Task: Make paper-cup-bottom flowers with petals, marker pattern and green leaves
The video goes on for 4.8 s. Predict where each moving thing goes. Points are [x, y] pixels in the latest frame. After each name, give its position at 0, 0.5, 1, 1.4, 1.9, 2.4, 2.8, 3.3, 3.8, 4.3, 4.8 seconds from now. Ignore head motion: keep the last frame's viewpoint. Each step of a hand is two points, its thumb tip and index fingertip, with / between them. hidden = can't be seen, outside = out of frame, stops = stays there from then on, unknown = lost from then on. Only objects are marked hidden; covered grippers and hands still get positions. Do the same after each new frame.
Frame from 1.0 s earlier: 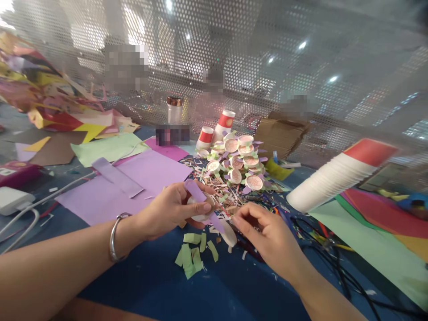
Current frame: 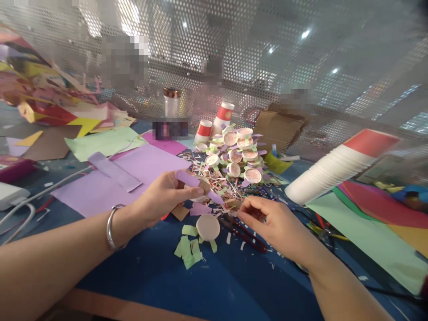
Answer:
cup bottom with purple paper strip: [201, 188] [202, 188] [205, 188] [213, 210] [211, 219] [208, 228] [201, 196] [204, 197] [205, 197] [203, 201] [202, 202]
small dark-handled scissors: [243, 234] [246, 228] [244, 205] [235, 211] [229, 214] [236, 224] [241, 209] [234, 210] stops
left hand: [209, 190]/[202, 197] [206, 187]/[200, 188] [209, 189]/[192, 193] [220, 215]/[205, 213] [221, 213]/[218, 225] [220, 238]/[212, 248] [208, 194]/[205, 204] [209, 196]/[190, 215] [213, 197]/[186, 216] [210, 199]/[212, 187] [213, 196]/[208, 191]
right hand: [237, 212]/[243, 222] [251, 235]/[252, 238] [244, 214]/[247, 207] [225, 213]/[226, 213] [219, 226]/[229, 229] [217, 232]/[226, 232] [230, 213]/[231, 211] [227, 212]/[230, 222] [227, 212]/[234, 226] [227, 214]/[231, 227] [227, 215]/[229, 222]

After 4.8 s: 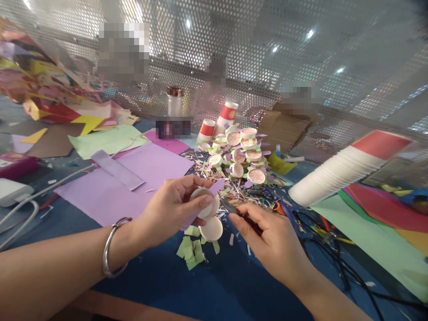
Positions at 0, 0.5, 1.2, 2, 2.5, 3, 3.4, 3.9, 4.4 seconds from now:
white paper cup bottom: [211, 229] [211, 229] [211, 229] [211, 229] [211, 229] [213, 226] [216, 216] [213, 220] [213, 221]
cup bottom with purple paper strip: [205, 202] [205, 204] [210, 216] [200, 201] [197, 197] [199, 197] [203, 217] [205, 223] [205, 224]
small dark-handled scissors: [239, 214] [239, 215] [238, 218] [243, 213] [235, 225] [233, 238] stops
left hand: [217, 196]/[212, 192] [216, 200]/[207, 198] [221, 207]/[206, 200] [210, 192]/[201, 191] [202, 185]/[204, 187] [201, 183]/[205, 184] [212, 193]/[216, 206] [214, 200]/[218, 210] [212, 207]/[221, 212]
right hand: [231, 216]/[233, 223] [232, 217]/[234, 226] [232, 219]/[235, 228] [233, 213]/[244, 225] [234, 227]/[246, 227] [211, 236]/[209, 215] [217, 227]/[216, 203] [216, 230]/[214, 206] [216, 231]/[212, 204]

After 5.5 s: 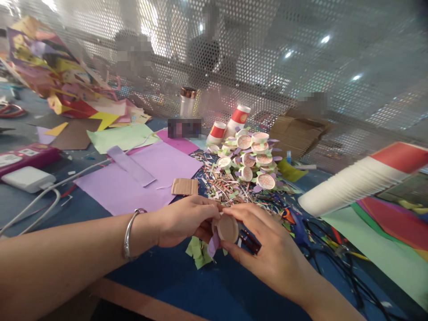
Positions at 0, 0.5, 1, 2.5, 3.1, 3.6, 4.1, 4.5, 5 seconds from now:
white paper cup bottom: [228, 228] [225, 226] [226, 226] [233, 218] [234, 217] [233, 215] [233, 217] [233, 223] [232, 222]
cup bottom with purple paper strip: [216, 229] [214, 229] [216, 226] [225, 217] [227, 217] [225, 217] [225, 218] [225, 222] [226, 223]
left hand: [225, 219]/[226, 227] [226, 219]/[232, 225] [239, 210]/[237, 226] [239, 238]/[253, 208] [239, 241]/[246, 202] [240, 241]/[245, 199] [237, 231]/[243, 198] [236, 244]/[245, 204] [236, 235]/[245, 204]
right hand: [227, 237]/[222, 212] [228, 237]/[223, 216] [234, 234]/[230, 229] [242, 233]/[236, 223] [243, 234]/[236, 223] [243, 234]/[235, 238] [241, 235]/[238, 241] [241, 240]/[236, 247] [238, 241]/[238, 251]

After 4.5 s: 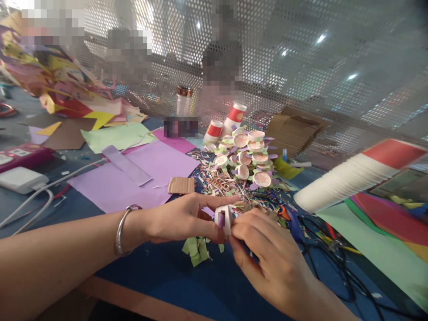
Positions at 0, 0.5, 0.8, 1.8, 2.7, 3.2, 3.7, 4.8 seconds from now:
white paper cup bottom: [228, 220] [227, 219] [227, 218] [227, 207] [224, 206] [221, 206] [220, 206] [220, 218]
cup bottom with purple paper strip: [220, 219] [222, 220] [221, 222] [221, 211] [223, 212] [220, 211] [219, 211] [216, 224]
left hand: [230, 240]/[240, 201] [230, 232]/[240, 202] [228, 231]/[241, 203] [234, 220]/[224, 207] [235, 223]/[214, 205] [237, 223]/[219, 210] [238, 225]/[219, 210] [224, 237]/[230, 206]
right hand: [235, 237]/[231, 244] [233, 237]/[233, 248] [232, 237]/[227, 245] [238, 222]/[246, 201] [243, 220]/[240, 222] [243, 221]/[238, 220] [240, 222]/[236, 221] [239, 229]/[232, 225]

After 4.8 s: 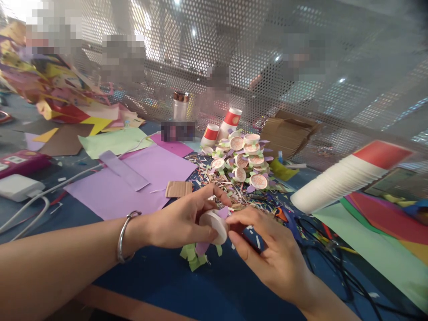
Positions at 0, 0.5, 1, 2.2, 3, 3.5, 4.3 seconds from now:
white paper cup bottom: [217, 221] [219, 218] [218, 229] [214, 219] [219, 226] [217, 221] [220, 203]
cup bottom with purple paper strip: [213, 227] [215, 223] [214, 235] [212, 222] [217, 230] [216, 223] [219, 203]
left hand: [221, 240]/[226, 209] [224, 235]/[228, 210] [214, 247]/[225, 226] [222, 231]/[222, 220] [229, 225]/[226, 218] [226, 210]/[224, 207] [216, 220]/[221, 194]
right hand: [235, 232]/[228, 228] [228, 234]/[230, 222] [238, 221]/[237, 226] [228, 228]/[228, 219] [226, 222]/[229, 213] [233, 211]/[232, 213] [242, 204]/[245, 212]

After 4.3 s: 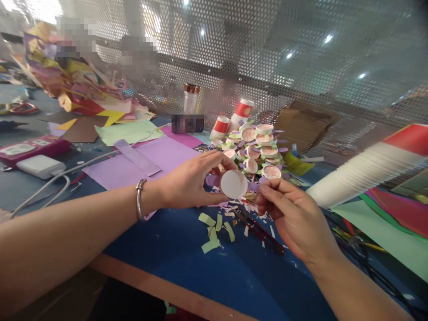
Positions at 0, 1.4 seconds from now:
left hand: [230, 200]/[236, 175] [247, 200]/[247, 179]
right hand: [258, 185]/[260, 195] [241, 198]/[243, 180]

